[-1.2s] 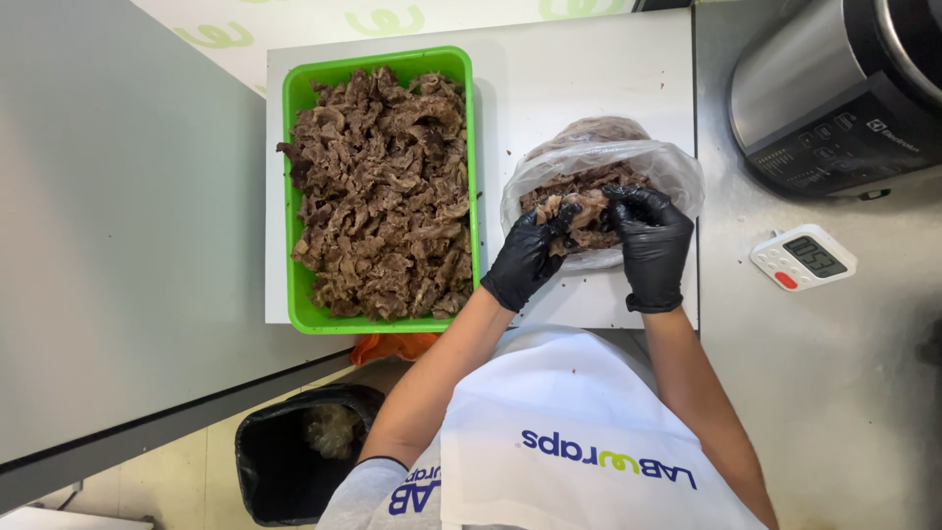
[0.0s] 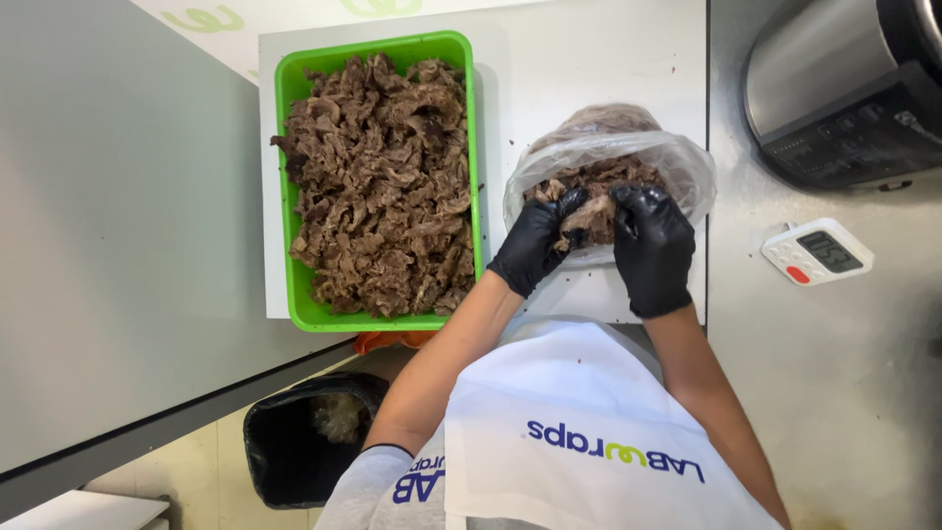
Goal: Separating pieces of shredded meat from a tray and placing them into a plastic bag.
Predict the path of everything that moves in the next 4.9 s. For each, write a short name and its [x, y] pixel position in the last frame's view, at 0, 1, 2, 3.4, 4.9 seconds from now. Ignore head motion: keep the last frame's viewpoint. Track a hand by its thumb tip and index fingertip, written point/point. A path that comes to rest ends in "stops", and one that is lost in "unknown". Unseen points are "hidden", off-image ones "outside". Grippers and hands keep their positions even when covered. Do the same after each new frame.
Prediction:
pale fatty piece of meat: [587, 216] [584, 187] [340, 440] hidden hidden
left hand: [573, 224]/[583, 199] [569, 183]/[578, 169] [333, 424]/[352, 417] [433, 227]/[423, 208] [645, 185]/[642, 165]
right hand: [622, 203]/[613, 194] [586, 204]/[589, 195] [628, 203]/[615, 182] [551, 255]/[547, 242] [653, 184]/[658, 172]

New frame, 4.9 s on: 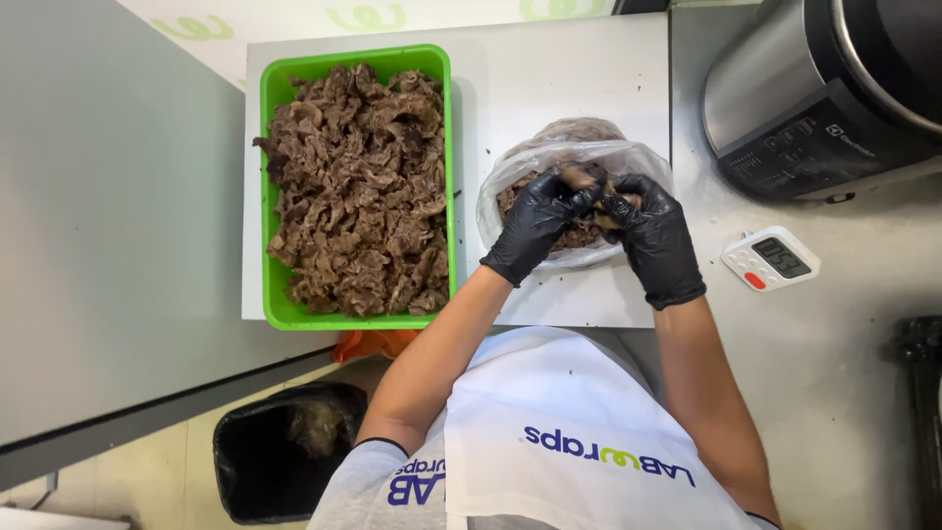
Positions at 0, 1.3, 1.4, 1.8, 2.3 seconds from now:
brown strip of meat: [586, 184] [565, 208] [563, 203] [559, 203] [248, 317]
left hand: [599, 196]/[597, 178] [569, 207]/[574, 194] [554, 189]/[555, 175] [572, 199]/[555, 182] [267, 316]/[255, 296]
right hand: [607, 195]/[612, 184] [574, 207]/[568, 200] [578, 225]/[566, 216] [574, 216]/[582, 198] [599, 194]/[599, 189]

